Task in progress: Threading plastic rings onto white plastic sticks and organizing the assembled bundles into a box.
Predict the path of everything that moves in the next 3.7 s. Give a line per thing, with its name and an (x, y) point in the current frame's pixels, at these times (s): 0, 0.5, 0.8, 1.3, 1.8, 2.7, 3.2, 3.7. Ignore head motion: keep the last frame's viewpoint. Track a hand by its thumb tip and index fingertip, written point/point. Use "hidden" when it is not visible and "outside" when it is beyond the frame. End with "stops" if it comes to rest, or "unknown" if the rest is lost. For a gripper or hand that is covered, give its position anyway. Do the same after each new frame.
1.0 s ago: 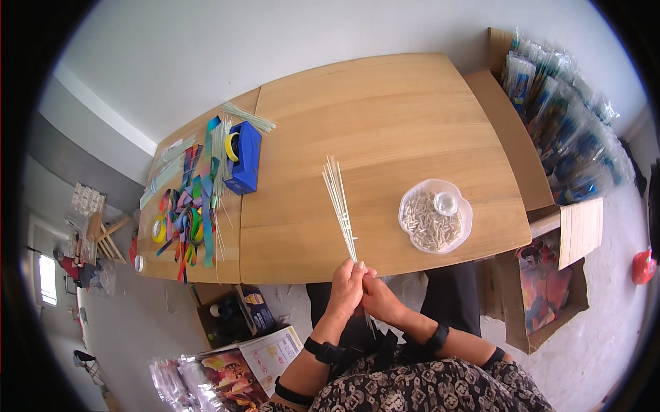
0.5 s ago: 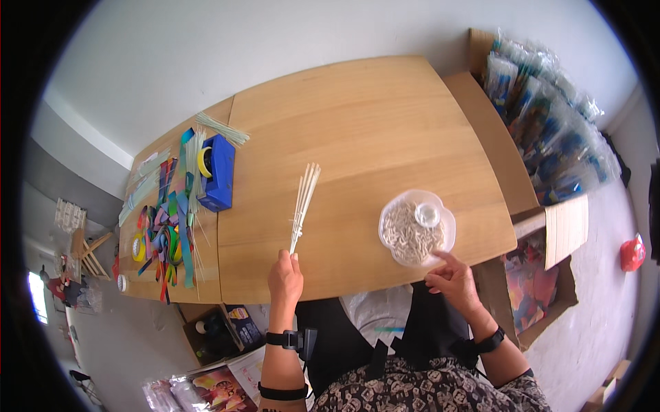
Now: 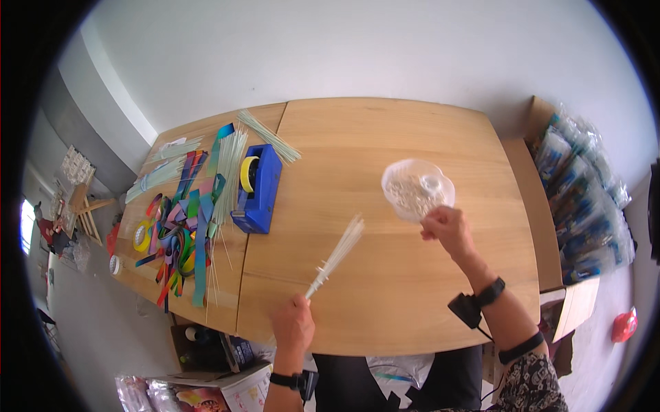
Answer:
bundle of white plastic sticks with rings: (324, 272) (336, 282) (335, 284) (320, 243) (289, 159) (282, 158) (274, 144) (283, 153)
flower-shaped plastic tray of rings: (418, 191) (308, 120) (294, 115) stops
left hand: (307, 302)/(301, 307) (314, 312)/(307, 312) (315, 315)/(308, 314) (306, 273)/(302, 274) (264, 177)/(260, 173) (254, 174)/(252, 166) (253, 172)/(252, 163) (265, 180)/(262, 170)
right hand: (424, 219)/(426, 222) (314, 132)/(319, 133) (305, 129)/(309, 126) (516, 319)/(513, 317) (514, 397)/(510, 399) (519, 376)/(524, 381) (504, 385)/(504, 387) (506, 382)/(506, 390)

